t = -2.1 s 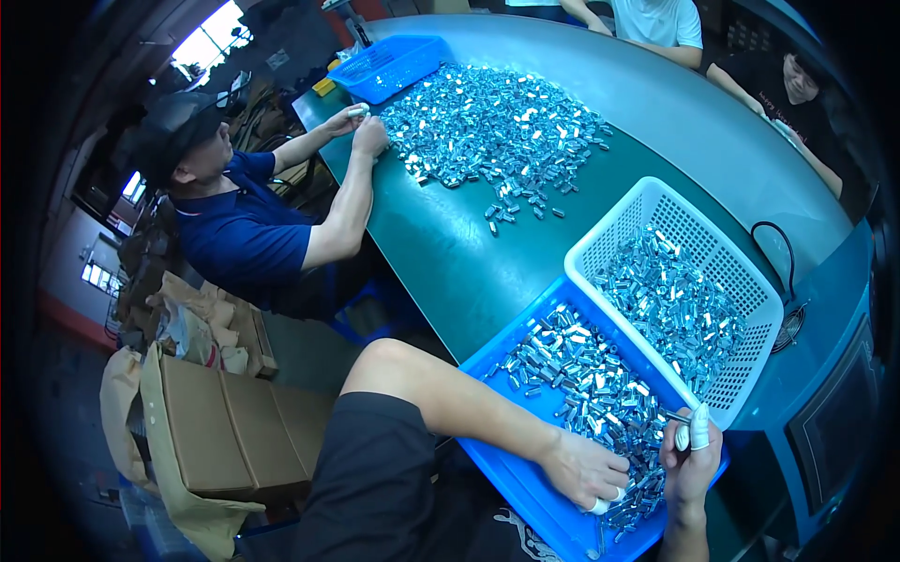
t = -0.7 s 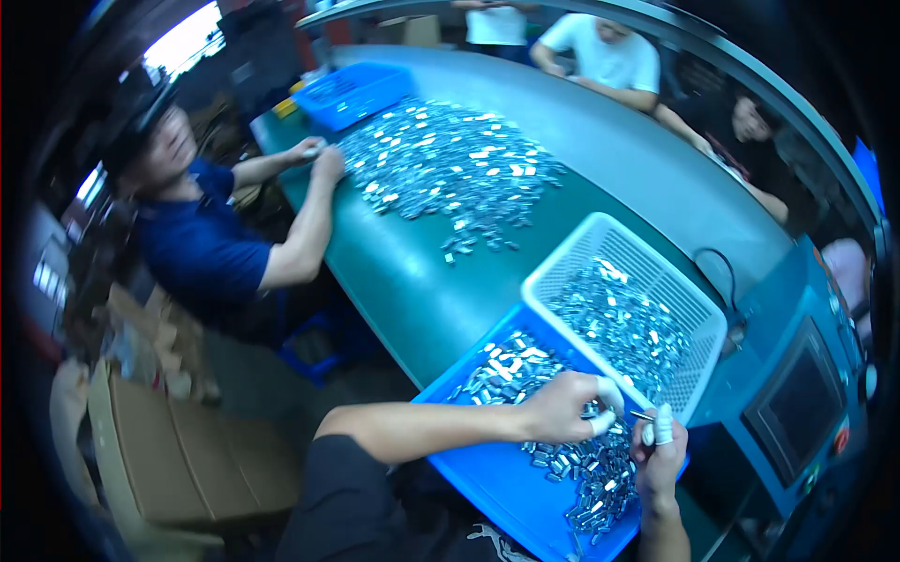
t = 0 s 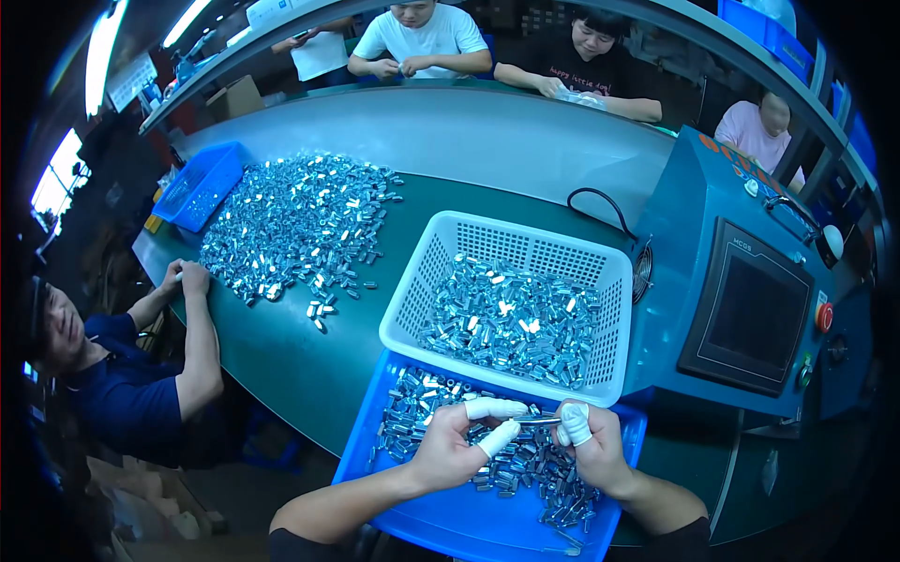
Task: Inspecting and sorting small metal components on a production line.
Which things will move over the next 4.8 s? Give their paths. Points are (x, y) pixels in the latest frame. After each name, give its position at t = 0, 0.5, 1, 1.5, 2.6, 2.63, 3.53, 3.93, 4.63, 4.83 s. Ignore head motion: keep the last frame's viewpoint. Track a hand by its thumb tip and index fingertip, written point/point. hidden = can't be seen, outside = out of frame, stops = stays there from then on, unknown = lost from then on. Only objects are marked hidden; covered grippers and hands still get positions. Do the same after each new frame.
thin steel gauge rod: (546, 420) (542, 427) (543, 430) (543, 435) (559, 412) (558, 408) (566, 408) (562, 418) stops
silver hex coupling nut: (522, 419) (522, 430) (526, 434) hidden (546, 412) (543, 406) hidden hidden hidden hidden
left hand: (508, 429)/(519, 411) (517, 441)/(525, 425) (519, 440)/(530, 428) (516, 441)/(531, 434) (533, 419)/(542, 400) (533, 415)/(542, 395) (530, 432)/(527, 415) (543, 431)/(541, 412) (544, 442)/(546, 423) (546, 435)/(535, 416)
right hand: (563, 411)/(561, 441) (560, 415)/(557, 447) (561, 417)/(547, 445) (554, 419)/(546, 452) (571, 393)/(567, 450) (572, 391)/(568, 447) (592, 390)/(565, 414) (581, 406)/(571, 431) (572, 406)/(556, 436) (578, 412)/(566, 438)

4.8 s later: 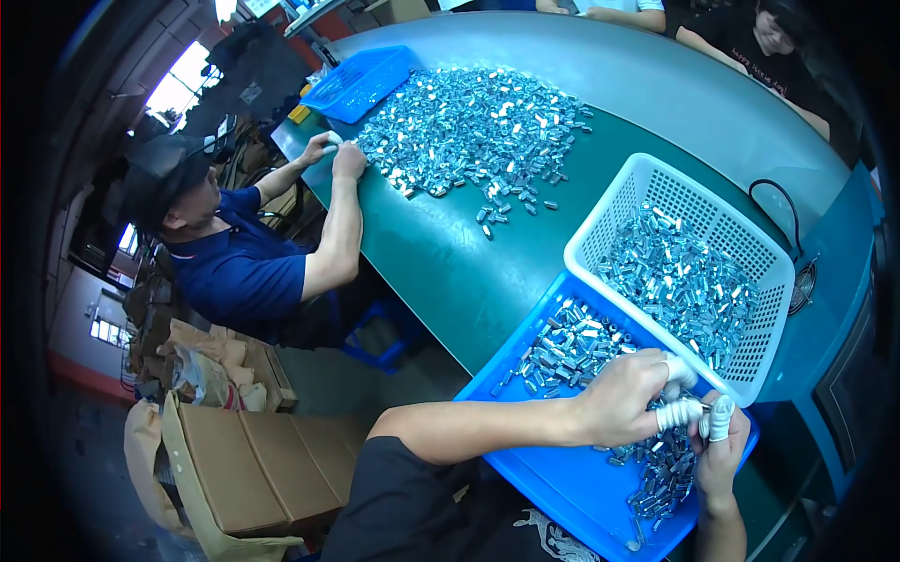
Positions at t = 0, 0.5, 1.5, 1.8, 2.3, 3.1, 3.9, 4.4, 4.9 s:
silver hex coupling nut: (690, 399) (701, 415) hidden hidden hidden hidden hidden hidden hidden
silver hex coupling nut: hidden hidden hidden (655, 392) (676, 393) (671, 391) hidden hidden hidden
silver hex coupling nut: hidden hidden hidden hidden hidden hidden hidden (653, 381) (671, 401)
left hand: (693, 410)/(687, 388) (692, 430)/(712, 398) (640, 382)/(648, 365) (649, 397)/(657, 377) (674, 403)/(684, 386) (673, 390)/(667, 387) (644, 362)/(646, 350) (644, 384)/(649, 370) (667, 411)/(680, 393)
right hand: (723, 399)/(698, 423) (724, 380)/(693, 428) (734, 377)/(701, 404) (729, 383)/(699, 395) (715, 391)/(690, 424) (713, 393)/(685, 427) (739, 389)/(708, 409) (736, 391)/(703, 423) (710, 399)/(692, 431)

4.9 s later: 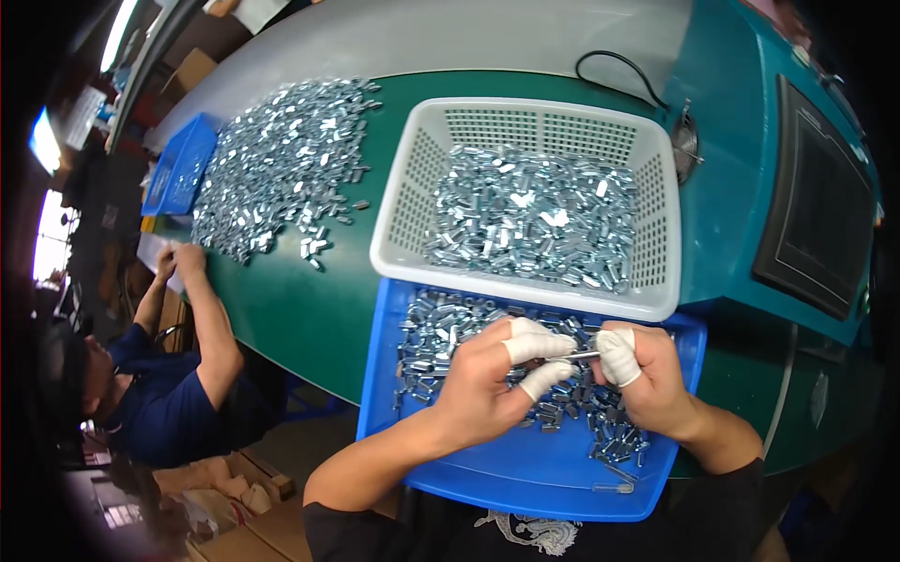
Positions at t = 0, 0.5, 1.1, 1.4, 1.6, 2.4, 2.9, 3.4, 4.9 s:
thin steel gauge rod: (584, 355) (594, 355) (593, 347) (596, 353) (599, 332) (595, 332) (595, 341) (598, 346) hidden
silver hex coupling nut: (561, 358) (576, 362) (577, 360) (581, 360) (574, 336) hidden hidden hidden hidden
silver hex coupling nut: hidden hidden hidden hidden hidden hidden (563, 345) (572, 353) (587, 378)
left hand: (563, 370)/(567, 346) (579, 373)/(581, 349) (579, 373)/(577, 347) (584, 373)/(578, 349) (563, 345)/(566, 319) (487, 359)/(509, 337) (553, 366)/(568, 335) (569, 364)/(574, 344) (591, 383)/(597, 354)
right hand: (605, 341)/(606, 375) (607, 340)/(608, 377) (604, 322)/(593, 380) (601, 318)/(579, 377) (615, 314)/(585, 358) (626, 310)/(594, 336) (622, 327)/(605, 361) (614, 331)/(607, 375) (604, 323)/(594, 387)

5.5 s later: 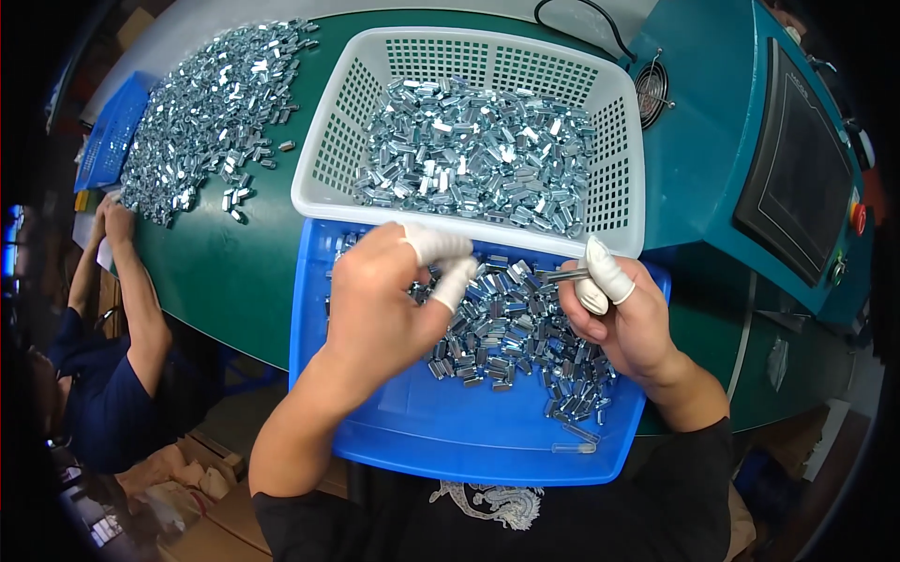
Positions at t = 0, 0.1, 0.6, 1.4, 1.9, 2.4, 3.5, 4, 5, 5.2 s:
thin steel gauge rod: (567, 275) (564, 278) (554, 295) (558, 307) (561, 293) (563, 280) (558, 296) (555, 307) (561, 277) (562, 285)
silver hex coupling nut: hidden hidden (509, 304) (536, 314) (539, 297) (540, 284) hidden hidden hidden hidden
silver hex coupling nut: hidden hidden hidden hidden hidden hidden (523, 299) (534, 315) hidden hidden
left hand: (459, 267)/(459, 239) (459, 295)/(461, 267) (499, 327)/(494, 298) (529, 329)/(526, 310) (529, 320)/(523, 288) (512, 289)/(519, 253) (514, 320)/(519, 282) (532, 328)/(533, 304) (438, 220)/(435, 178) (448, 257)/(455, 234)
right hand: (599, 242)/(556, 275) (594, 245)/(554, 280) (590, 269)/(565, 313) (579, 289)/(566, 337) (580, 261)/(560, 321) (588, 246)/(563, 315) (593, 268)/(567, 318) (575, 282)/(556, 326) (591, 241)/(560, 302) (590, 249)/(551, 296)

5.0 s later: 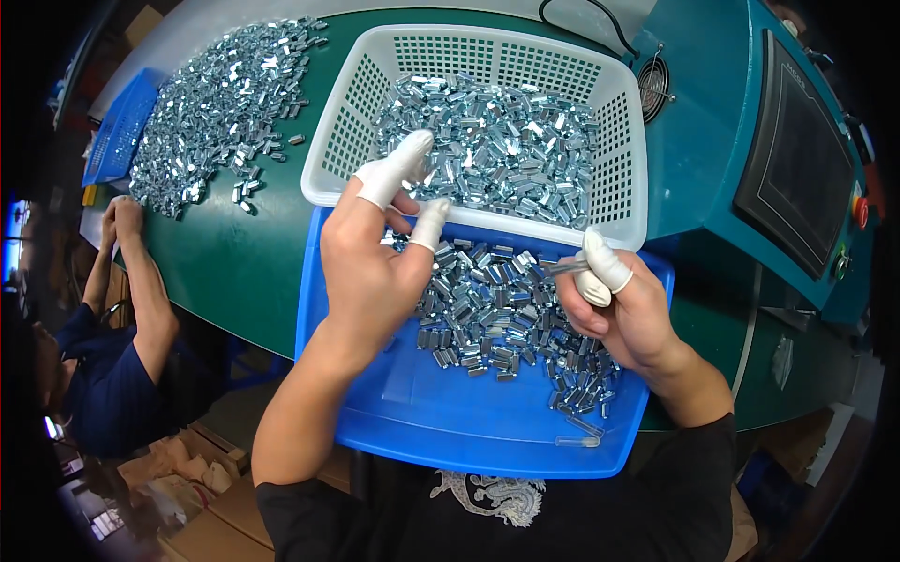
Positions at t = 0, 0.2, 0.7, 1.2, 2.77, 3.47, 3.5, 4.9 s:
thin steel gauge rod: (567, 267) (568, 275) (563, 281) (558, 297) (571, 272) (568, 285) (568, 285) (552, 296)
silver hex coupling nut: hidden hidden (496, 281) (529, 306) hidden hidden hidden hidden
left hand: (447, 210)/(444, 168) (456, 247)/(463, 224) (485, 294)/(485, 272) (531, 319)/(532, 292) (449, 249)/(439, 238) (455, 271)/(447, 256) (455, 271)/(449, 254) (528, 317)/(535, 290)
right hand: (596, 231)/(566, 292) (595, 240)/(557, 286) (594, 252)/(561, 294) (582, 276)/(565, 315) (605, 232)/(572, 296) (602, 245)/(570, 305) (601, 246)/(570, 306) (579, 279)/(562, 320)

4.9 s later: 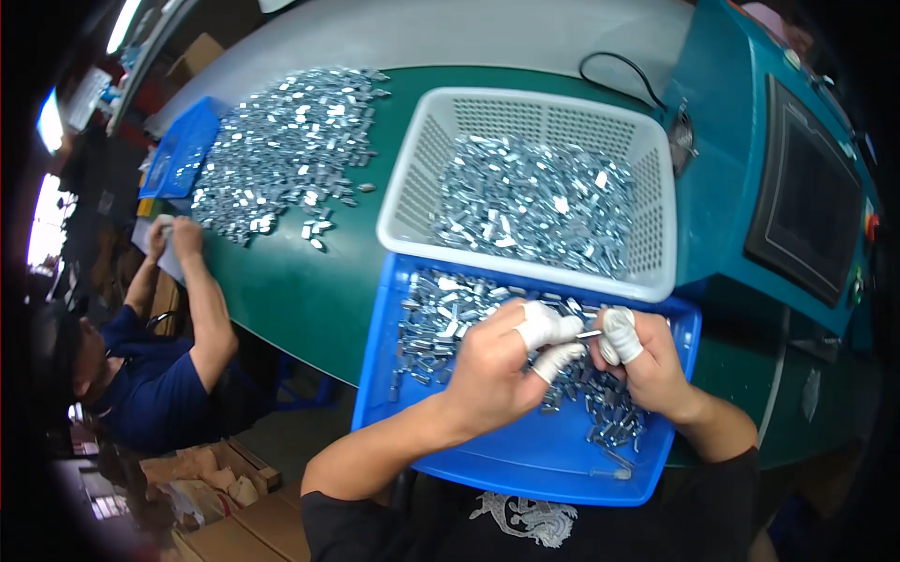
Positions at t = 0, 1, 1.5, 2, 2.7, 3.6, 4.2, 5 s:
thin steel gauge rod: (591, 333) (599, 318) (603, 310) (598, 317) (598, 334) (587, 330) (588, 326) (606, 338)
silver hex coupling nut: (571, 339) (595, 334) hidden hidden hidden hidden hidden hidden
silver hex coupling nut: hidden hidden hidden hidden (572, 341) (564, 334) (571, 334) (594, 344)
left hand: (570, 351)/(577, 327) (590, 352)/(588, 324) (503, 255)/(498, 232) (480, 312)/(484, 292) (571, 353)/(574, 330) (570, 352)/(572, 326) (571, 347)/(576, 315) (588, 358)/(591, 329)
right hand: (613, 317)/(599, 354) (612, 292)/(622, 364) (627, 282)/(602, 332) (624, 286)/(615, 354) (617, 311)/(606, 354) (605, 311)/(591, 350) (596, 301)/(598, 365) (610, 298)/(584, 367)

